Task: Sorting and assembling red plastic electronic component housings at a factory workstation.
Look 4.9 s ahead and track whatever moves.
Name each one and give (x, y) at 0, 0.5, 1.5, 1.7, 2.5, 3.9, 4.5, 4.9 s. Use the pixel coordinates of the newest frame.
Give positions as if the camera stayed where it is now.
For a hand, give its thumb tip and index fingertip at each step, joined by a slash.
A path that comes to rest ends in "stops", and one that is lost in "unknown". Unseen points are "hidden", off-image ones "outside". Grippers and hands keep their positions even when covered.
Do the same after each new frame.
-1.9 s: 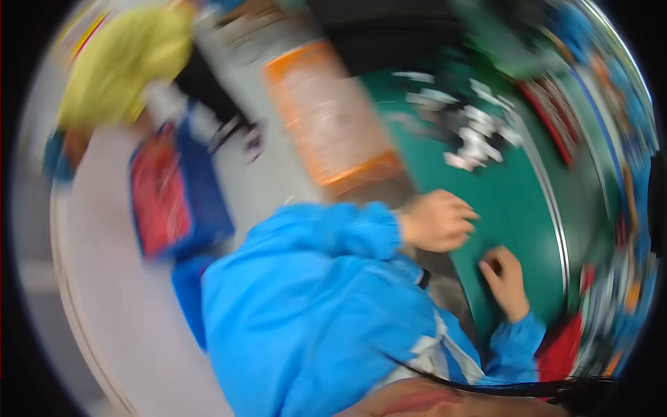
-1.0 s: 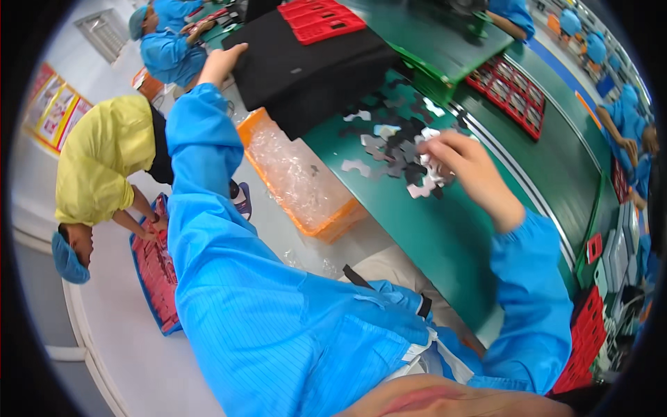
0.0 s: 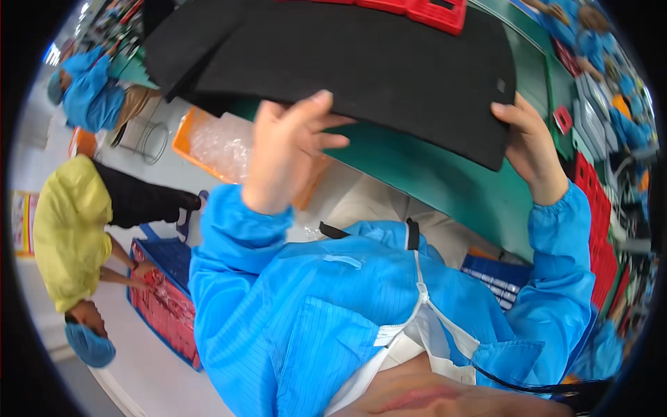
black foam mat with four red housings: (365, 63) (463, 171) (465, 156) stops
round metal-legged stool: hidden hidden hidden hidden hidden hidden (384, 275) (436, 226)
large handful of black and white cutouts: (338, 84) (338, 84) (338, 84) (340, 78) (343, 72) stops
left hand: (324, 93)/(327, 84) (455, 213)/(454, 218) (331, 151)/(306, 107) (348, 109)/(318, 64) (277, 142)/(267, 136) (415, 156)/(423, 126) (378, 251)/(375, 239) (393, 177)/(389, 175)
right hand: (498, 106)/(481, 85) (527, 227)/(525, 217) (382, 130)/(374, 80) (362, 102)/(363, 53) (368, 67)/(369, 44) (490, 320)/(519, 321) (478, 353)/(490, 352) (479, 353)/(489, 356)

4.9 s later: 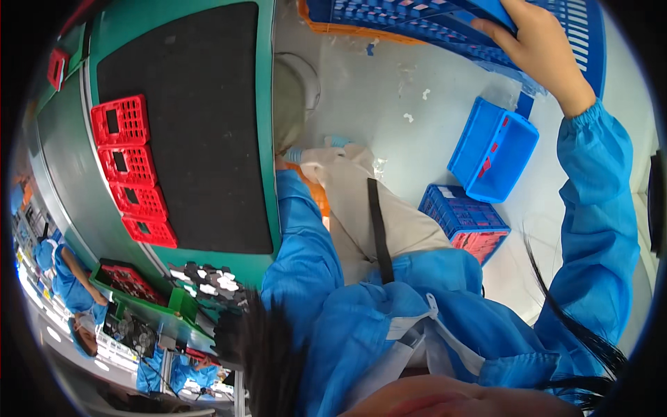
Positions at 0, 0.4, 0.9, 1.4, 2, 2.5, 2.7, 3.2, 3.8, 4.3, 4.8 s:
round metal-legged stool: (287, 102) (253, 88) stops
large handful of black and white cutouts: (211, 281) (211, 281) (211, 281) (211, 281) (211, 281) (213, 271) (215, 271) (214, 277) (243, 307) (627, 84) (569, 23)
left hand: (258, 144)/(257, 138) (254, 128)/(256, 121) (383, 154)/(370, 145) (474, 251)/(468, 245) (367, 291)/(350, 292) (217, 283)/(225, 295) (217, 278)/(220, 282) (207, 291)/(208, 287) (265, 358)/(243, 335) unknown
right hand: (488, 29)/(497, 9) (468, 22)/(478, 2) (457, 35)/(451, 10) (454, 6)/outside (404, 210)/(372, 200) (200, 264)/(178, 252) (208, 268)/(199, 263) (200, 286)/(201, 279) (271, 365)/(265, 351) unknown

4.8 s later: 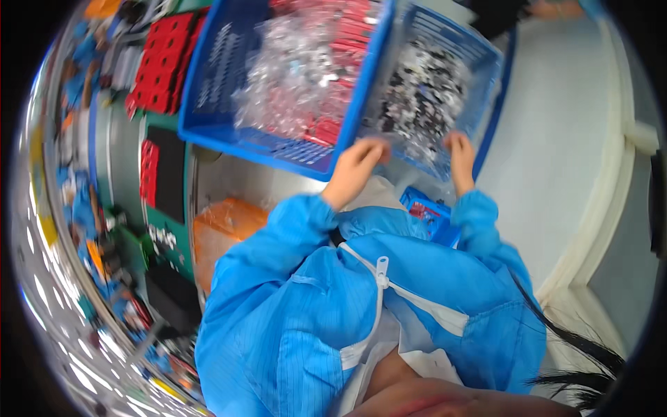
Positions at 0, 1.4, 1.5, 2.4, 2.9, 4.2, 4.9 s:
handful of black and white cutouts: (162, 238) (163, 233) (163, 232) (168, 241) (164, 233) (130, 230) (458, 108)
left hand: (378, 148)/(385, 147) (165, 235)/(161, 240) (166, 233)/(162, 238) (184, 238)/(173, 241) (172, 228)/(168, 227) (145, 215)/(146, 206) (451, 92)/(455, 94)
right hand: (456, 136)/(449, 136) (164, 217)/(151, 212) (166, 218)/(154, 213) (169, 228)/(162, 230) (173, 222)/(166, 216) (145, 212)/(142, 211) (474, 101)/(473, 92)

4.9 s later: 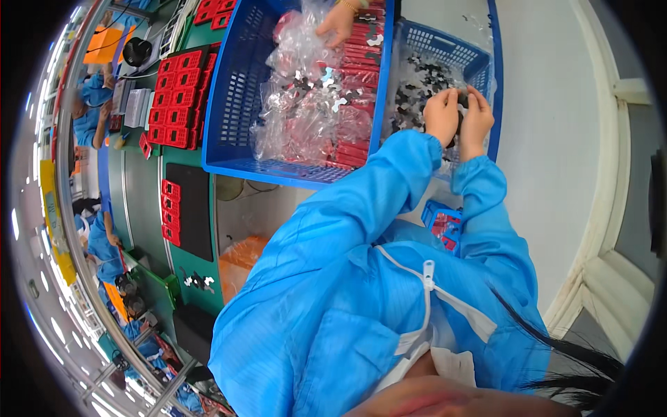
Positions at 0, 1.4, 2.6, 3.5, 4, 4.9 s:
handful of black and white cutouts: (461, 104) hidden hidden hidden (372, 140) hidden
bundle of clear plastic bags: (297, 109) (283, 136) (271, 119) (197, 130) (134, 270) (256, 300)
left hand: (452, 92)/(455, 94) (296, 158)/(296, 136) (294, 127)/(292, 125) (260, 106)/(251, 99) (278, 217)/(288, 204) (286, 291)/(282, 300)
right hand: (472, 96)/(469, 88) (314, 168)/(314, 157) (301, 147)/(296, 155) (269, 116)/(271, 95) (281, 212)/(276, 202) (311, 178)/(301, 158)

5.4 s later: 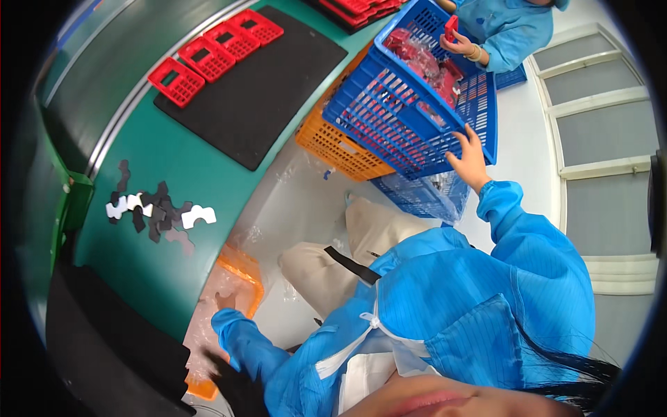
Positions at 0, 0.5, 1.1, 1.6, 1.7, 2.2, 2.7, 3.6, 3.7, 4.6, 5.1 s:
small handful of black and white cutouts: (156, 211) (156, 211) (156, 211) (142, 205) (141, 201) (152, 198) (144, 206) (219, 306) (252, 319) (239, 280) (226, 321)
bundle of clear plastic bags: (222, 292) (212, 322) stops
left hand: (234, 290)/(217, 291) (245, 288)/(239, 284) (219, 219)/(175, 230) (189, 200)/(136, 183) (177, 200)/(122, 185) (168, 199)/(146, 193) (158, 191)/(135, 208) (188, 293)/(204, 290) (221, 308)/(240, 303) (229, 281)/(229, 256) (218, 320)/(220, 294)
right hand: (450, 154)/(456, 133) (453, 150)/(453, 138) (305, 78)/(293, 45) (204, 132)/(181, 109) (161, 173)/(137, 151) (152, 195)/(139, 182) (156, 163)/(158, 156) (165, 239)/(135, 206) (174, 265)/(138, 250) (274, 288)/(258, 303) (275, 332)/(265, 345)

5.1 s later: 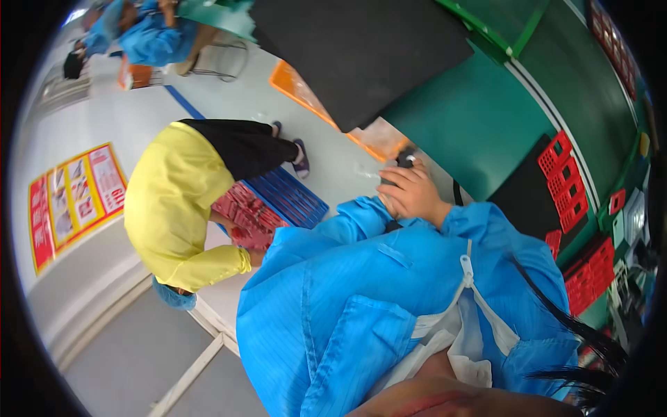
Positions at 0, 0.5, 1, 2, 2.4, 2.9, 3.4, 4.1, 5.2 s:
small handful of black and white cutouts: (403, 165) (389, 261) (406, 295) (445, 374) hidden hidden hidden hidden hidden
small dark cutout scraps: hidden hidden hidden hidden (488, 311) (488, 325) (462, 351) hidden (456, 365)
left hand: (400, 153)/(423, 165) (389, 230)/(409, 246) (416, 270)/(422, 287) (447, 365)/(448, 362) (455, 358)/(457, 357) (467, 350)/(471, 346) (469, 337)/(465, 348) (468, 354)/(466, 354) (464, 357)/(459, 366)
right hand: (391, 198)/(382, 189) (379, 283)/(372, 280) (378, 317)/(376, 313) (455, 380)/(458, 379) (478, 311)/(484, 307) (487, 328)/(490, 324) (485, 330)/(484, 324) (486, 279)/(495, 280) (453, 365)/(457, 364)

